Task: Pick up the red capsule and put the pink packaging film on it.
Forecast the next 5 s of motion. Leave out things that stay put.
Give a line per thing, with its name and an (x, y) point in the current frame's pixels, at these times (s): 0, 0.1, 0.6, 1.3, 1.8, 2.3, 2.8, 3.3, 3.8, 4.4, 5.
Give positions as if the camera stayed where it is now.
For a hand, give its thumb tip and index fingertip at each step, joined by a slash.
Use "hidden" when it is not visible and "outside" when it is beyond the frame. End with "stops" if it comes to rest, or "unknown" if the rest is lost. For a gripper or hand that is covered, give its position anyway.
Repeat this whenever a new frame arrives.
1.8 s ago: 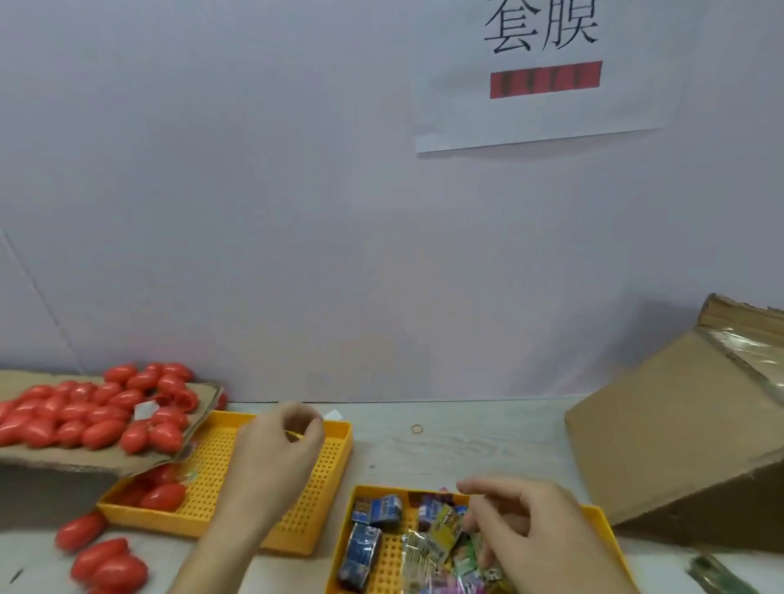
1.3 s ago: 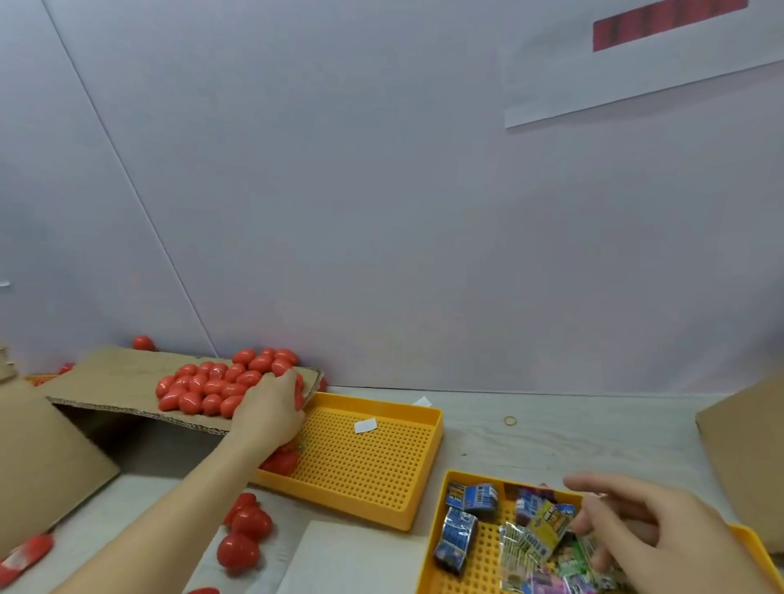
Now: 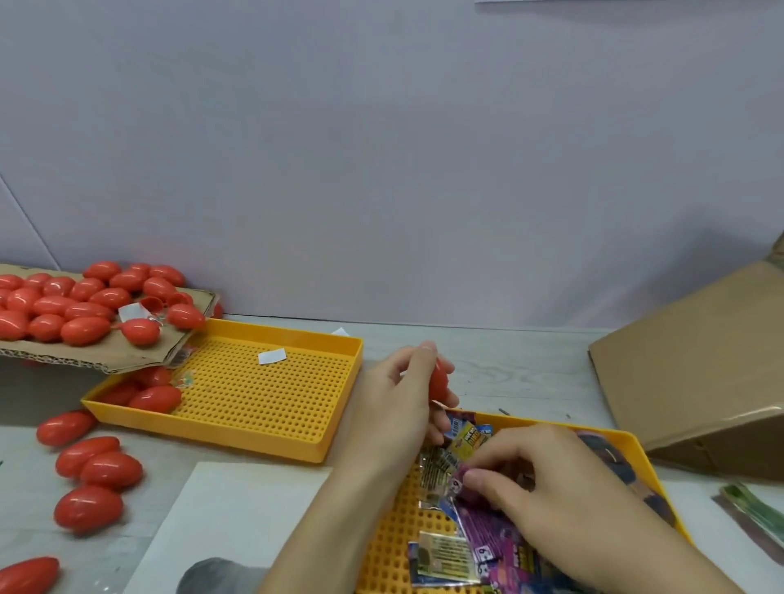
red capsule: (437, 382) (431, 405) (447, 403) (454, 399) (462, 411) (468, 412) (499, 399) (506, 392) (521, 392) stops
pink packaging film: (466, 481) (473, 445) (509, 391) (515, 401) (513, 402) (512, 411) (544, 389) (518, 388) (532, 393) stops
left hand: (428, 347)/(452, 377) (427, 365)/(447, 388) (501, 390)/(500, 406) (512, 395)/(498, 410) (503, 390)/(503, 403) (507, 394)/(514, 413) (532, 425)/(491, 388) (517, 395)/(501, 370) (521, 408)/(509, 362) (526, 418)/(514, 373) (524, 422)/(512, 370)
right hand: (451, 468)/(444, 474) (472, 440)/(462, 439) (508, 406)/(518, 357) (531, 410)/(524, 358) (508, 420)/(520, 367) (517, 398)/(498, 406) (549, 373)/(546, 386) (520, 394)/(519, 400) (534, 377)/(528, 386) (538, 374)/(525, 377) (546, 381)/(520, 373)

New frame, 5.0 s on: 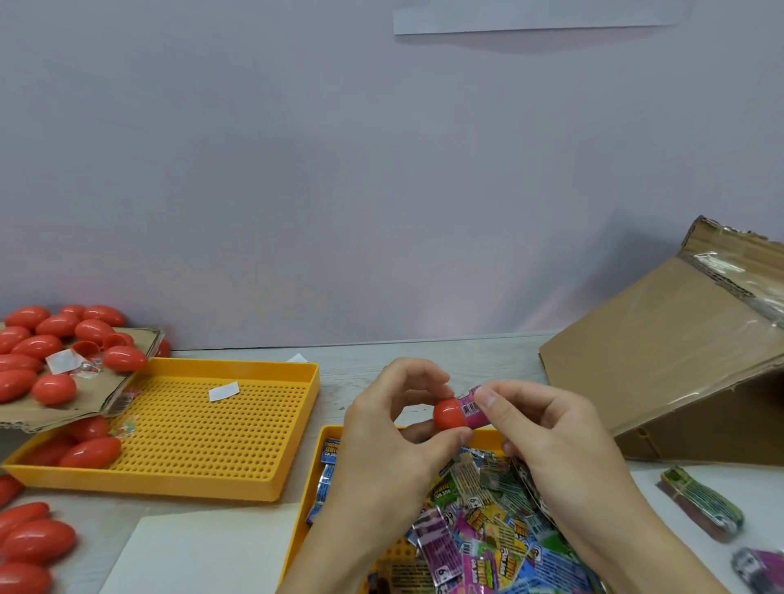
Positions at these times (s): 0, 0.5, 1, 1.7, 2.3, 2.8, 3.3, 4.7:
red capsule: (453, 414) (444, 407) (448, 397) (450, 405) (459, 403) (459, 417) (459, 420) (453, 409)
pink packaging film: (474, 408) (466, 395) (463, 384) (464, 394) (464, 386) (474, 414) (471, 414) (450, 413)
left hand: (474, 434)/(457, 384) (470, 416)/(473, 389) (472, 399)/(464, 379) (469, 404)/(467, 394) (454, 389)/(462, 373) (485, 425)/(470, 378) (485, 430)/(472, 380) (455, 394)/(482, 403)
right hand: (485, 392)/(464, 386) (456, 404)/(452, 389) (435, 421)/(457, 383) (442, 429)/(453, 383) (436, 422)/(446, 381) (473, 394)/(470, 410) (471, 396)/(468, 408) (443, 438)/(436, 385)

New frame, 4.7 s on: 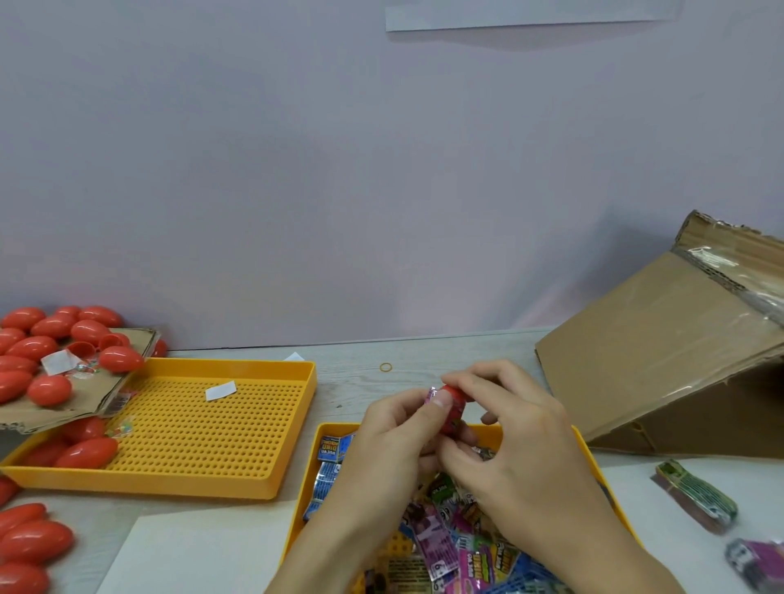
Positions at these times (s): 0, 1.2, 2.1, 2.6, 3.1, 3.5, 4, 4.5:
red capsule: (448, 405) (478, 397) hidden hidden hidden hidden hidden hidden
pink packaging film: (445, 409) (479, 403) hidden hidden hidden hidden hidden hidden
red capsule: (119, 359) (119, 359) (111, 350) (225, 375) (400, 412) (373, 415) (390, 422) (398, 425)
pink packaging film: (434, 543) (434, 543) (434, 543) (434, 543) (440, 563) (420, 491) (452, 404) (451, 417)
left hand: (450, 390)/(477, 399) (415, 368)/(421, 389) (115, 352)/(91, 328) (194, 311)/(184, 345) (389, 374)/(414, 401) (378, 376)/(397, 397) (453, 396)/(460, 412) (464, 412)/(449, 424)
right hand: (439, 434)/(431, 382) (463, 386)/(463, 423) (455, 432)/(440, 449) (446, 448)/(429, 458) (405, 537)/(411, 535) (419, 469)/(409, 492) (447, 420)/(453, 364) (456, 393)/(445, 399)

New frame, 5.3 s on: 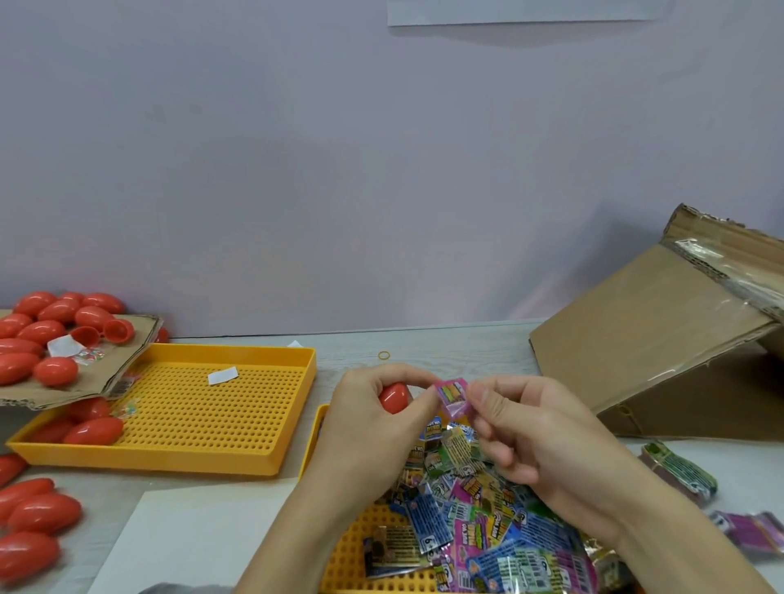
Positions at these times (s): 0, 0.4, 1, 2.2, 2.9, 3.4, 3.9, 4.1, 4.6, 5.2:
red capsule: (394, 397) (398, 396) (412, 392) (432, 389) (445, 392) (442, 395) (442, 396) (441, 396) (437, 375) (449, 384)
pink packaging film: (453, 398) (452, 387) (479, 366) (458, 383) (465, 388) (460, 389) (460, 392) (455, 393) (452, 363) (447, 381)
left hand: (442, 387)/(450, 390) (446, 374)/(455, 388) (431, 382)/(431, 371) (465, 406)/(438, 364) (464, 408)/(455, 357) (463, 407)/(453, 356) (462, 410)/(455, 357) (459, 408)/(455, 361) (459, 388)/(455, 358) (460, 393)/(437, 378)
right hand: (458, 396)/(461, 419) (455, 384)/(450, 410) (483, 358)/(477, 375) (463, 373)/(458, 378) (473, 360)/(451, 370) (466, 364)/(452, 379) (465, 368)/(445, 380) (458, 370)/(444, 382) (430, 405)/(446, 361) (439, 413)/(445, 366)

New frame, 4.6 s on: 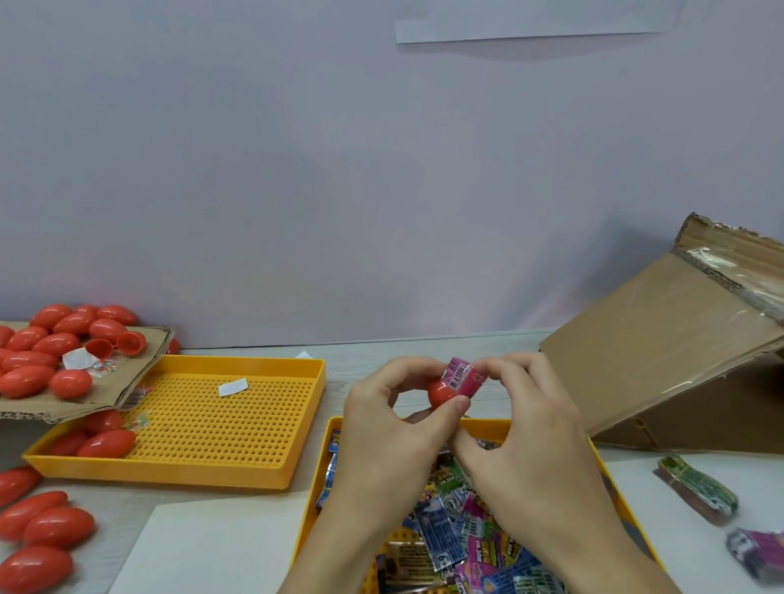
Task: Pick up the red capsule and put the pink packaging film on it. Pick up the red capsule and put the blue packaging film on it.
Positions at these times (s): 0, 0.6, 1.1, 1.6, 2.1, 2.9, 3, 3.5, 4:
red capsule: (448, 388) (460, 397) (449, 404) (464, 399) outside hidden hidden hidden hidden
pink packaging film: (463, 376) (459, 394) (449, 404) (459, 392) outside hidden hidden hidden hidden
hinged red capsule shell: (115, 347) (115, 347) (115, 347) (115, 347) (115, 347) (127, 343) (132, 344) (128, 319) (401, 388)
small white packet: (80, 359) (80, 359) (80, 359) (80, 359) (80, 359) hidden hidden hidden (369, 446)
left hand: (471, 401)/(467, 371) (471, 406)/(448, 391) (450, 388)/(478, 402) (449, 377)/(449, 400) (393, 386)/(407, 389) (123, 350)/(132, 321) (134, 352)/(144, 321) (122, 328)/(136, 311) (413, 395)/(419, 372)
right hand: (442, 419)/(458, 374) (451, 426)/(456, 378) (430, 429)/(425, 366) (441, 414)/(446, 409) (545, 358)/(537, 348) (457, 434)/(441, 429) (458, 436)/(442, 431) (459, 434)/(444, 433) (419, 451)/(419, 381)

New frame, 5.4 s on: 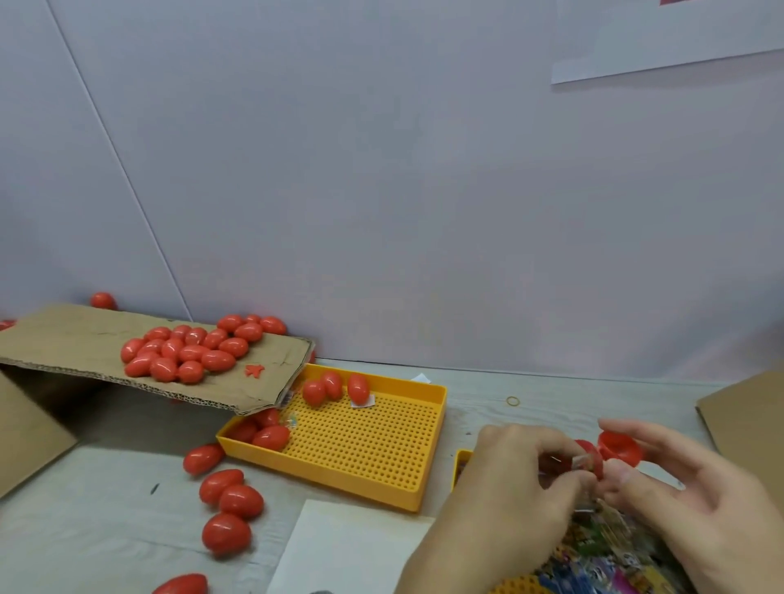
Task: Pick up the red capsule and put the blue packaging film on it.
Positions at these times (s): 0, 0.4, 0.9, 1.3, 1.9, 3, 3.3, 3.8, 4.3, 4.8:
hinged red capsule shell: (606, 452) (629, 449) (663, 440) (654, 445) (642, 449) (648, 460) (659, 459) (664, 451) (634, 465) (639, 455)
small white packet: (583, 463) (609, 452) (641, 441) (633, 446) (618, 448) (628, 461) (642, 459) hidden hidden hidden
small red toy figure: (254, 370) (254, 370) (254, 370) (254, 370) hidden (611, 417) (624, 434) (636, 445) hidden hidden
left hand: (589, 465)/(594, 458) (599, 441)/(611, 440) (405, 363)/(418, 347) (217, 382)/(230, 362) (259, 360)/(264, 357) (593, 413)/(589, 398) (599, 427)/(611, 420) (623, 463)/(646, 447) (601, 454)/(621, 451) (605, 448)/(635, 431)
right hand: (607, 485)/(595, 431) (614, 490)/(613, 425) (635, 474)/(640, 419) (634, 483)/(631, 425) (630, 493)/(627, 427) (611, 478)/(619, 439) (613, 475)/(624, 436) (639, 473)/(641, 415) (625, 482)/(591, 430) (610, 480)/(614, 444)

